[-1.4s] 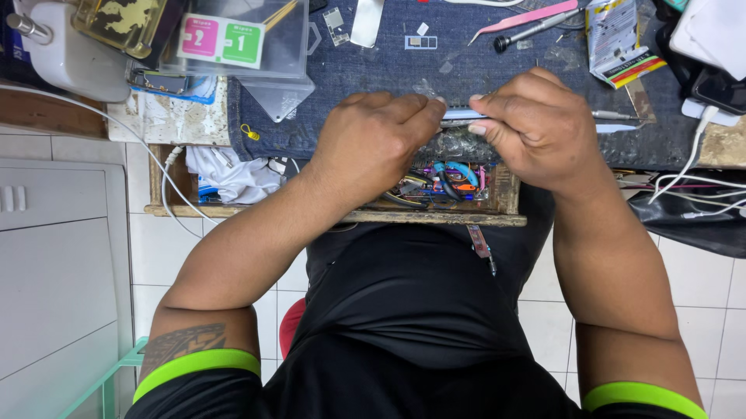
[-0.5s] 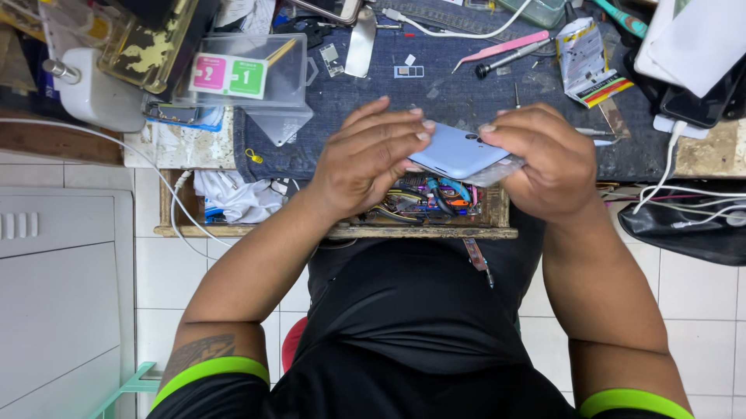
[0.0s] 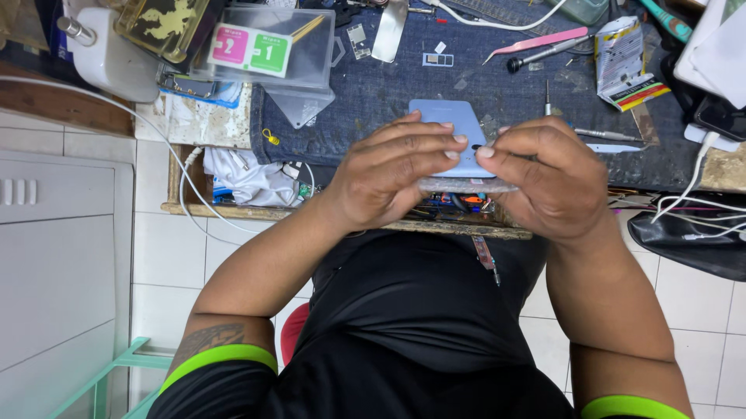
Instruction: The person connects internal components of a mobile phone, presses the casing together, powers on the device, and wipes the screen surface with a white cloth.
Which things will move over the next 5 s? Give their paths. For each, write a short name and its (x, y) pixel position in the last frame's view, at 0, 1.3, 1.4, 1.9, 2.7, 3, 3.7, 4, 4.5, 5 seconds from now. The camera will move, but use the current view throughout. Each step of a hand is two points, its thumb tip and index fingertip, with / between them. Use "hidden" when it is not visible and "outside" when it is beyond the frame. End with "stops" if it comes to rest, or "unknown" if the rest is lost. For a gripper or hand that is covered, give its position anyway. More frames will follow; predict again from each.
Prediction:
light blue Samsung phone: (452, 140) (443, 147) (443, 147) (436, 146) (390, 67) (393, 76) (418, 98) (411, 101) (397, 86) (408, 92)
bubble wrap sleeve: (466, 185) (431, 173) (431, 173) (431, 168) (438, 57) (435, 86) (413, 152) (418, 179) (410, 220) (401, 226)
left hand: (429, 176)/(453, 159) (395, 183)/(406, 162) (391, 183)/(404, 164) (400, 176)/(396, 146) (422, 103)/(416, 53) (379, 83)/(435, 70) (366, 71)/(427, 39) (352, 67)/(416, 32) (326, 50)/(406, 15) (334, 53)/(417, 28)
right hand: (476, 174)/(481, 153) (472, 170)/(467, 143) (475, 170)/(472, 147) (471, 154)/(479, 129) (461, 117)/(477, 60) (437, 110)/(462, 65) (443, 127)/(460, 134) (430, 211)/(436, 213) (422, 276)/(422, 275) (407, 282)/(405, 279)

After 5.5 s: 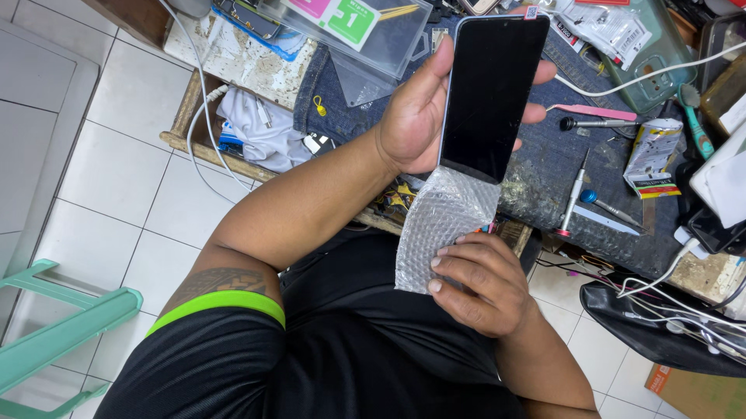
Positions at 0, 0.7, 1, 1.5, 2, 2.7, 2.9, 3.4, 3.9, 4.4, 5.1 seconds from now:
light blue Samsung phone: (490, 98) (465, 39) (452, 13) (484, 51) (496, 105) (497, 112) (500, 113) (500, 113) (502, 112) (508, 109) (566, 68)
bubble wrap sleeve: (443, 227) (428, 230) (533, 184) (510, 148) (498, 141) stops
left hand: (436, 39)/(520, 29) outside outside outside (508, 102)/(518, 59) (517, 102)/(522, 71) (521, 104)/(525, 71) (521, 105)/(526, 72) (521, 106)/(526, 74) (532, 100)/(537, 68) (490, 117)/(496, 44)
right hand: (428, 283)/(433, 281) (433, 281)/(438, 279) (582, 192)/(607, 185) (545, 149)/(571, 130) (521, 161)/(546, 126) (511, 159)/(542, 119) (516, 161)/(546, 119) (515, 159)/(543, 116) (513, 160)/(543, 118) (508, 162)/(551, 110) (520, 131)/(626, 54)

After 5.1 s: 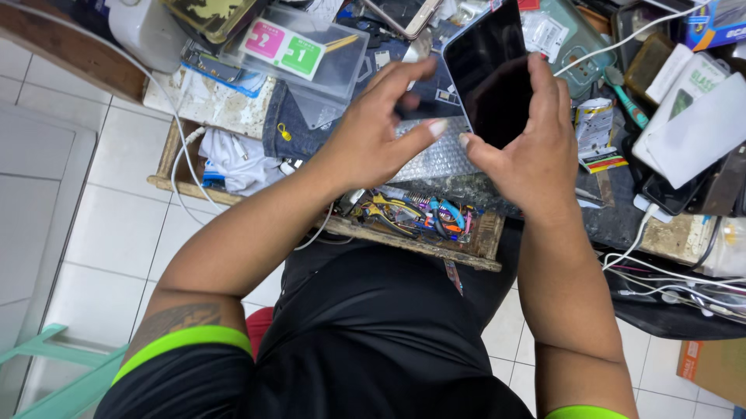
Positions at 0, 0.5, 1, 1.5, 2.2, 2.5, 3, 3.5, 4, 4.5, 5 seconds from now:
light blue Samsung phone: (493, 79) (471, 96) (465, 103) (465, 104) (477, 101) (486, 99) (409, 148) (444, 141) stops
white cloth: (239, 161) (239, 161) (239, 161) (239, 161) (239, 161) (239, 161) (239, 161) (256, 171) (270, 180) (323, 347) (464, 284)
left hand: (433, 131)/(426, 69) (426, 133)/(432, 103) (435, 141)/(429, 106) (450, 131)/(428, 102) (419, 154)/(442, 128) (406, 166)/(404, 132) (375, 169)/(363, 156) (302, 114)/(293, 107) (258, 179)/(242, 174) (271, 295)/(267, 281) (432, 236)/(408, 244)
right hand: (468, 139)/(539, 60) (449, 157)/(512, 81) (442, 150)/(507, 91) (439, 147)/(508, 97) (457, 160)/(517, 91) (470, 156)/(528, 80) (448, 188)/(441, 114) (460, 185)/(467, 132) (537, 246)/(539, 235) (458, 313)/(452, 301) (537, 279)/(536, 256)

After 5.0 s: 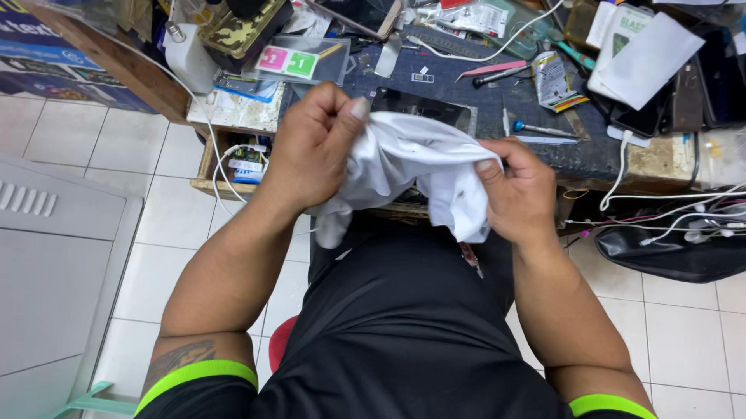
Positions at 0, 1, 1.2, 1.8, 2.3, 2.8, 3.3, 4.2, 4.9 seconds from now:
white cloth: (414, 163) (446, 176) (493, 147) (464, 143) (464, 128) (440, 130) (438, 124) (434, 131) (471, 116)
black bottle with yellow nozzle: (247, 7) (247, 7) (247, 7) (247, 7) outside (388, 19) outside outside outside
left hand: (371, 109)/(359, 125) (429, 215)/(419, 210) (414, 160)/(405, 156) (444, 116)/(456, 95) outside (392, 53)/outside (423, 31)/(435, 10) (424, 29)/(433, 18) outside
right hand: (476, 157)/(475, 145) (515, 188)/(497, 193) (583, 147)/(539, 131) (506, 159)/(494, 148) (574, 76)/(521, 93) (484, 76)/(470, 75) (480, 76)/(459, 78) (475, 87)/(453, 88) (543, 69)/(520, 71)

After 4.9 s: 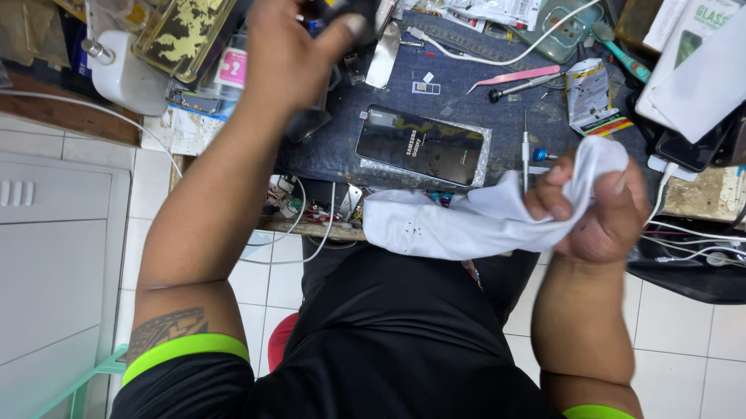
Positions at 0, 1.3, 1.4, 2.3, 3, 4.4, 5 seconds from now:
light blue Samsung phone: (420, 145) (420, 145) (420, 145) (418, 163) (418, 163) (406, 160) (412, 152)
white cloth: (495, 215) (458, 219) (450, 217) (460, 219) (455, 216) (433, 205) (427, 202)
right hand: (606, 180)/(571, 168) (510, 147)/(506, 135) (500, 146)/(495, 135) (480, 168)/(459, 147) (477, 170)/(454, 150) (412, 140)/(391, 125) (417, 141)/(391, 123)

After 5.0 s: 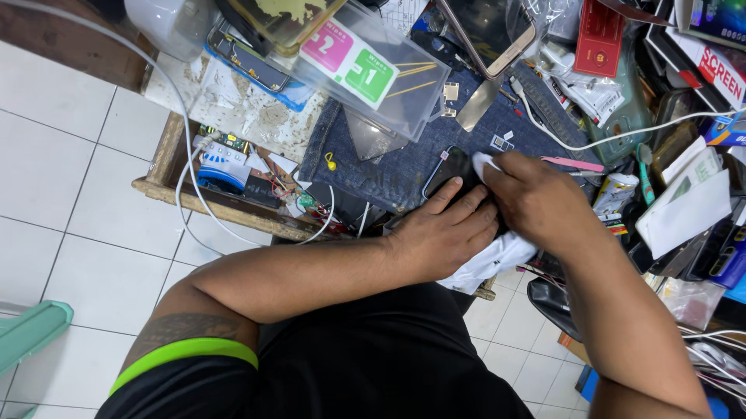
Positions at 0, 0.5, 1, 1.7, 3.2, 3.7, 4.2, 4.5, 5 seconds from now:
light blue Samsung phone: (464, 184) (459, 188) (460, 184) (448, 188) (466, 190) (464, 192) (464, 194) (470, 196) (471, 198)
white cloth: (490, 258) (488, 261) (485, 260) (479, 261) (487, 271) (489, 275) stops
right hand: (495, 192)/(477, 162) (480, 183)/(462, 155) (483, 181)/(465, 152) (464, 182)/(444, 160) (498, 203)/(491, 177) (500, 201)/(490, 179) (502, 199)/(494, 180) (511, 214)/(500, 187) (511, 218)/(502, 192)

